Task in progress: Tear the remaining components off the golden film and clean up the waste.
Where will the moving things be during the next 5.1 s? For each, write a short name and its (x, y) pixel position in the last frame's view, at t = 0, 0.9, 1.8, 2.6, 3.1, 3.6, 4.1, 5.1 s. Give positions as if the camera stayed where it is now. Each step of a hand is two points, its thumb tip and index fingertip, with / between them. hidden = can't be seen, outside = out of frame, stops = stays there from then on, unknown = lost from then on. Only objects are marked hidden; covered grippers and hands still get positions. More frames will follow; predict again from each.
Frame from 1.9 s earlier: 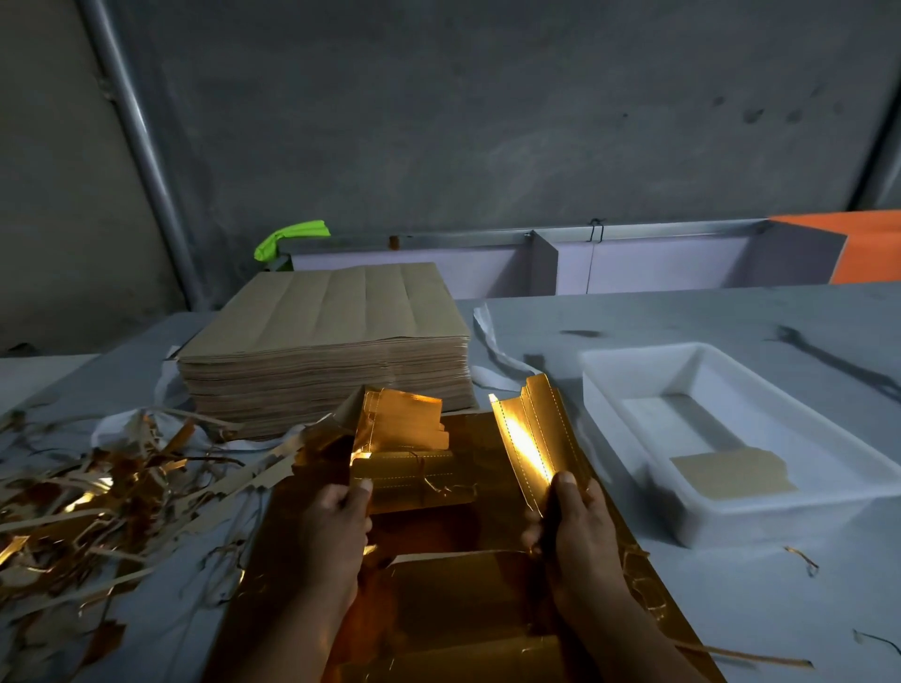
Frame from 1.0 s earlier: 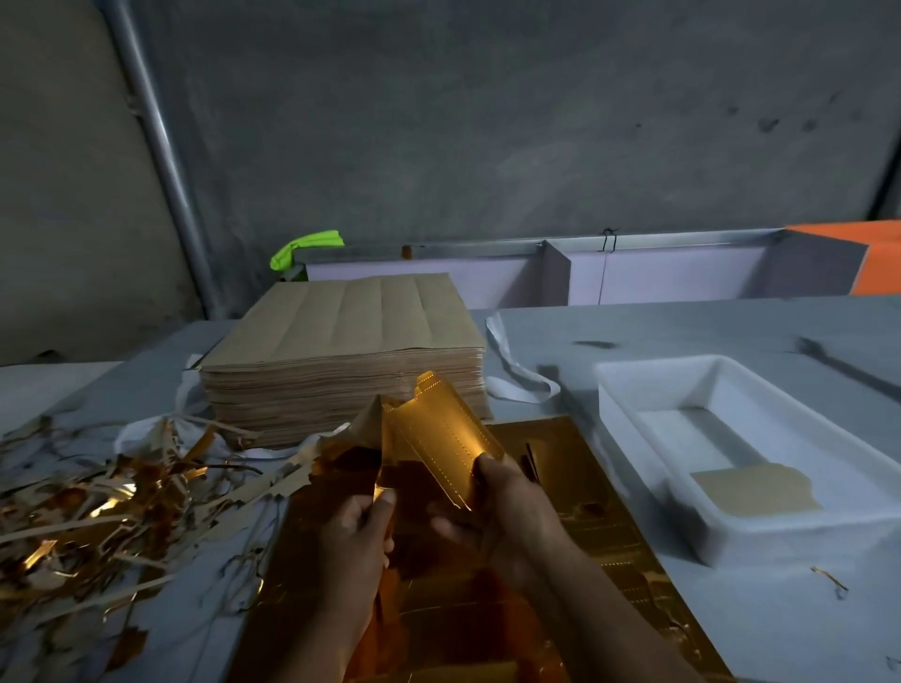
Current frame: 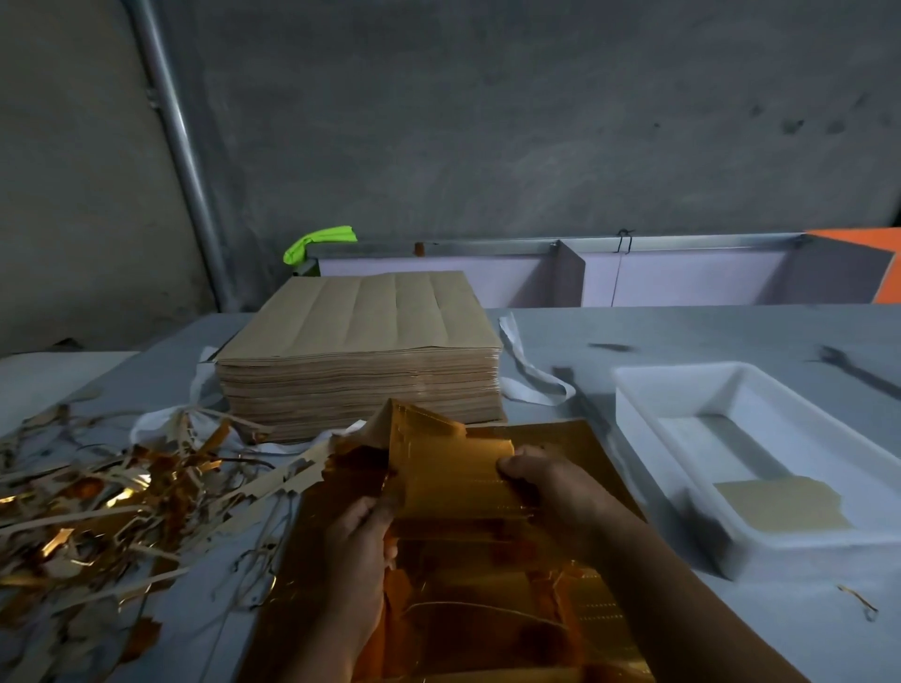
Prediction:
gold film strip with die-cut frame: (415, 430) (428, 476) (417, 476) (398, 467) (395, 463) (405, 467) (402, 462) (382, 454)
gold die-cut card piece: (458, 476) (451, 543) (452, 547) (490, 516) (482, 513) (444, 531) (440, 529) (429, 508)
left hand: (392, 499)/(401, 513) (399, 479)/(409, 498) (391, 483)/(390, 508) (374, 477)/(377, 492) (373, 479)/(381, 494) (383, 478)/(388, 492) (381, 485)/(369, 495) (363, 482)/(356, 482)
right hand: (497, 461)/(497, 473) (502, 531)/(500, 509) (506, 535)/(513, 505) (537, 519)/(542, 502) (530, 517)/(538, 494) (488, 509)/(495, 483) (507, 518)/(515, 484) (452, 574)/(452, 539)

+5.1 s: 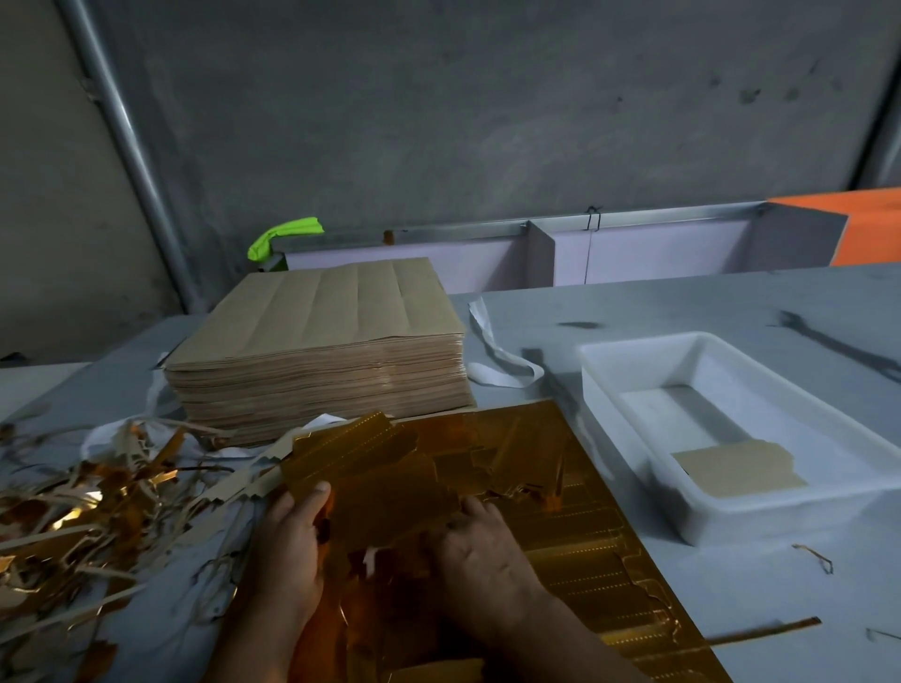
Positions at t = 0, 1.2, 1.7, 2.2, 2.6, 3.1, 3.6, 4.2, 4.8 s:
gold film strip with die-cut frame: (345, 451) (353, 453) (351, 453) (352, 455) (354, 456) (357, 456) (365, 466) (372, 468) (385, 472)
gold die-cut card piece: (394, 501) (400, 497) (407, 498) (407, 500) (411, 499) (443, 465) (514, 442) (518, 452) (518, 452)
left hand: (326, 480)/(320, 480) (339, 484)/(325, 491) (331, 484)/(321, 490) (329, 482)/(321, 491) (331, 482)/(322, 492) (332, 487)/(330, 488) (333, 486)/(325, 491) (336, 491)/(342, 494) (351, 487)/(359, 495)
right hand: (418, 565)/(419, 531) (439, 493)/(430, 510) (450, 494)/(438, 501) (452, 494)/(441, 503) (449, 493)/(440, 501) (477, 470)/(473, 459) (548, 432)/(553, 408) (523, 418)/(531, 407) (448, 468)/(450, 477)

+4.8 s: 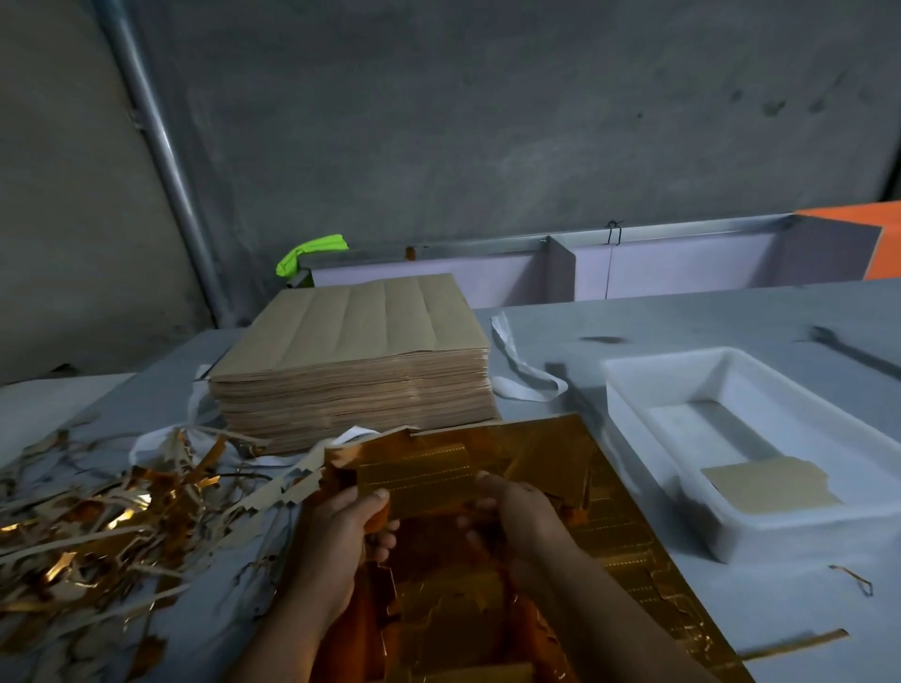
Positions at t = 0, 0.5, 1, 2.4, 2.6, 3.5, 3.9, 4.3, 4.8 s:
gold film strip with die-cut frame: (415, 482) (410, 473) (416, 471) (422, 462) (423, 461) (421, 460) stops
left hand: (383, 496)/(390, 504) (379, 472)/(394, 489) (383, 484)/(389, 508) (384, 488)/(395, 508) (383, 488)/(394, 509) (380, 489)/(391, 511) (381, 488)/(393, 509) (379, 488)/(390, 507) (372, 489)/(388, 511)
right hand: (476, 480)/(478, 488) (492, 517)/(488, 520) (480, 517)/(476, 525) (483, 527)/(490, 541) (483, 529)/(490, 542) (479, 515)/(477, 526) (484, 520)/(483, 536) (482, 521)/(485, 540) (494, 518)/(495, 534)

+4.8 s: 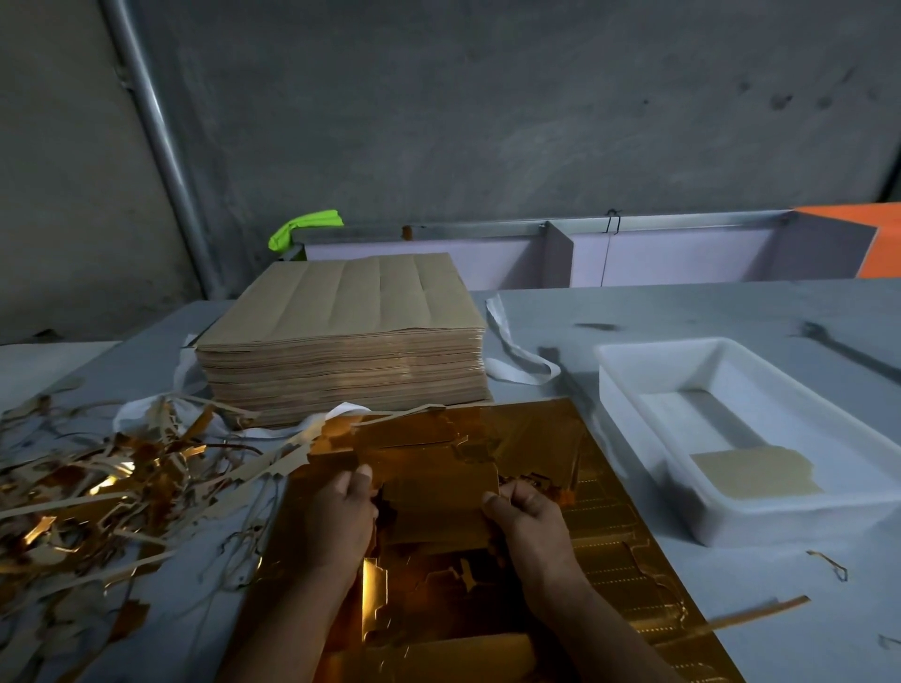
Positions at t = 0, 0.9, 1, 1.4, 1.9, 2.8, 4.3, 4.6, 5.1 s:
gold film strip with die-cut frame: (405, 439) (393, 443) (394, 443) (387, 437) (375, 444) (397, 449) (398, 452) (400, 442) (413, 460)
gold die-cut card piece: (436, 504) (435, 491) (434, 492) (436, 488) (439, 481) (514, 423) (527, 448) (540, 444) (540, 444)
left hand: (361, 463)/(377, 486) (383, 472)/(384, 485) (382, 472)/(383, 485) (378, 470)/(379, 486) (366, 465)/(375, 479) (368, 467)/(376, 481) (369, 467)/(375, 479) (361, 453)/(369, 461) (371, 490)/(377, 503)
right hand: (483, 495)/(484, 511) (471, 494)/(468, 508) (466, 499)/(464, 504) (467, 503)/(464, 498) (472, 493)/(471, 488) (556, 418)/(554, 419) (516, 420)/(510, 418) (449, 476)/(441, 488) (474, 441)/(443, 479)

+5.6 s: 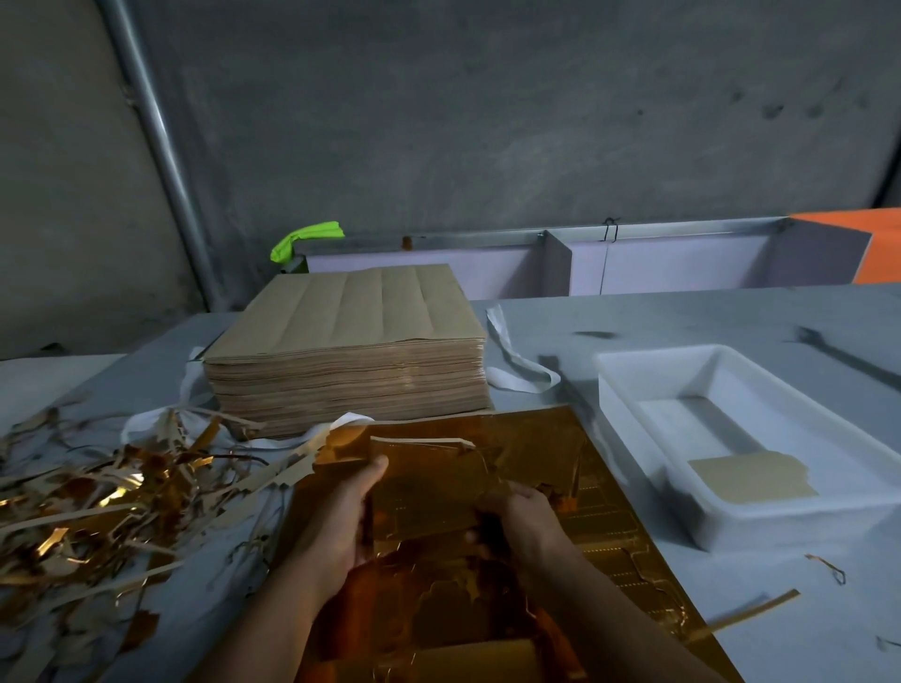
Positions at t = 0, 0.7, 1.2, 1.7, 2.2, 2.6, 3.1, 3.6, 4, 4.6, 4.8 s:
gold film strip with die-cut frame: (422, 482) (424, 452) (423, 450) (423, 448) (416, 445) (410, 442) (402, 442) (401, 444) (405, 455) (414, 453) (414, 453)
gold die-cut card piece: hidden (441, 514) (438, 514) (439, 514) (443, 507) (450, 498) (454, 498) (463, 487) (497, 445) (532, 447) (540, 450)
left hand: (390, 459)/(395, 480) (386, 464)/(392, 497) (381, 462)/(391, 492) (384, 462)/(394, 484) (376, 461)/(386, 484) (370, 461)/(383, 484) (363, 460)/(377, 491) stops
right hand: (473, 498)/(469, 496) (478, 508)/(475, 507) (475, 512)/(470, 514) (479, 509)/(472, 510) (460, 509)/(469, 533) (476, 511)/(472, 527) (479, 513)/(470, 523) (492, 502)/(489, 504) (526, 454)/(516, 458) (570, 427)/(561, 438) (556, 417)/(554, 418)

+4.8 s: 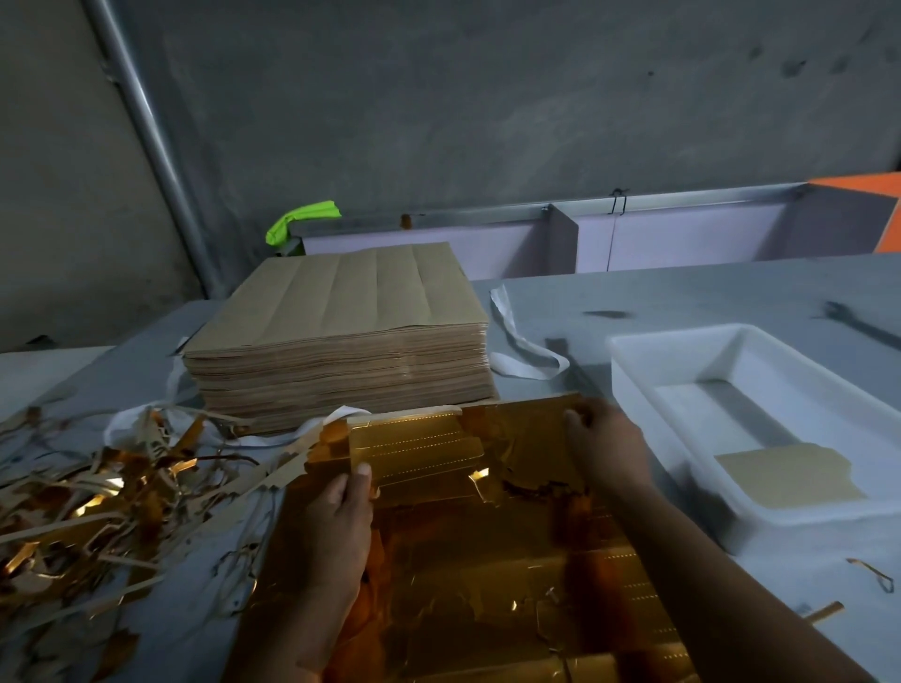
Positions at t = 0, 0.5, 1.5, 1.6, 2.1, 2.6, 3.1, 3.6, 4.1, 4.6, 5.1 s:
gold film strip with die-cut frame: (412, 451) (412, 445) (446, 453) (445, 454) (445, 454) (442, 455) (442, 455) (419, 453) (426, 453) (413, 456) (399, 454)
left hand: (358, 464)/(375, 496) (356, 451)/(378, 480) (385, 459)/(401, 483) (382, 458)/(395, 483) (383, 459)/(396, 488) (380, 460)/(393, 486) (379, 461)/(394, 482) (356, 461)/(378, 486) (368, 463)/(389, 484) (392, 475)/(391, 497) (386, 472)/(389, 497)
right hand: (568, 409)/(565, 409) (457, 467)/(455, 485) (471, 502)/(466, 521) (468, 502)/(463, 522) (470, 504)/(464, 530) (469, 506)/(463, 525) (469, 508)/(467, 531) (479, 507)/(481, 527) (479, 506)/(479, 521) (462, 512)/(458, 521) (488, 505)/(481, 517)

